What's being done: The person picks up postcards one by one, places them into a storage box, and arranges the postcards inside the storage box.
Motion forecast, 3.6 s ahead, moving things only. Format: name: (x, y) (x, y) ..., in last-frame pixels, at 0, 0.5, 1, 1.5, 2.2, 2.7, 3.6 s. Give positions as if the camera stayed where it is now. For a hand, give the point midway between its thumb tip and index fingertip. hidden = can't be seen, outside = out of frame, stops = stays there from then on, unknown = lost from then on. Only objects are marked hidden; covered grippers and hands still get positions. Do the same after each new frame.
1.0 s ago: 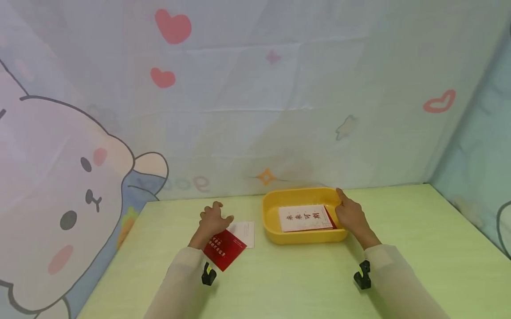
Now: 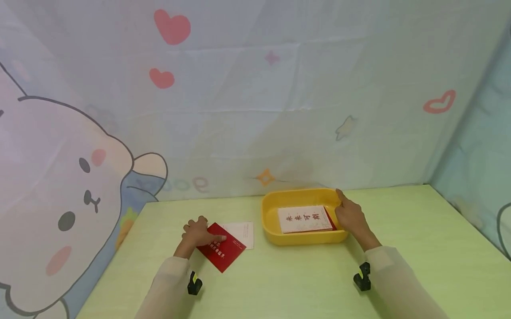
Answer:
red postcard with white text: (220, 245) (220, 245) (219, 244) (220, 240) (224, 234) (226, 222) (250, 206)
left hand: (224, 225) (223, 227) (222, 226) (219, 216) (216, 211) (215, 205) (234, 197)

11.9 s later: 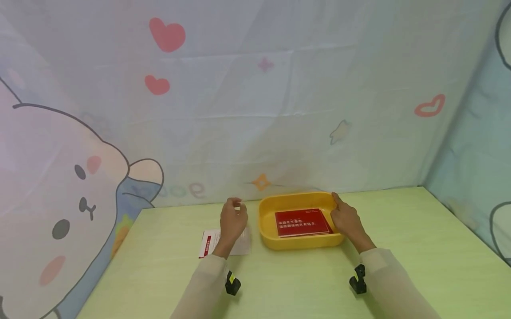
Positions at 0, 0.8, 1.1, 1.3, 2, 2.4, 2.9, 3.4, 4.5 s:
white postcard with small print and red label: (226, 242) (226, 242) (226, 242) (226, 242) (220, 243) (220, 244) (222, 239) (223, 237) (227, 225)
left hand: (251, 199) (235, 212) (228, 221) (226, 226) (222, 232) (221, 232) (216, 221) (214, 221) (215, 211)

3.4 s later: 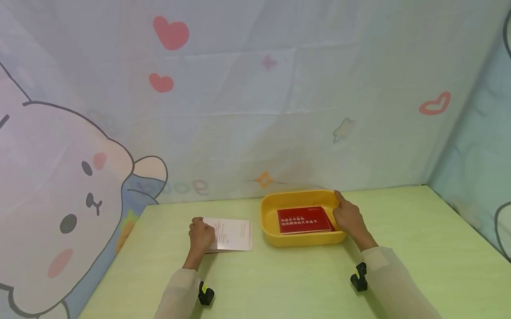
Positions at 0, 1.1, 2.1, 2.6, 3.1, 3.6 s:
white postcard with small print and red label: (225, 234) (229, 222) (232, 212) (233, 203) (246, 200) (256, 201)
left hand: (216, 218) (218, 209) (220, 202) (220, 199) (230, 196) (240, 196)

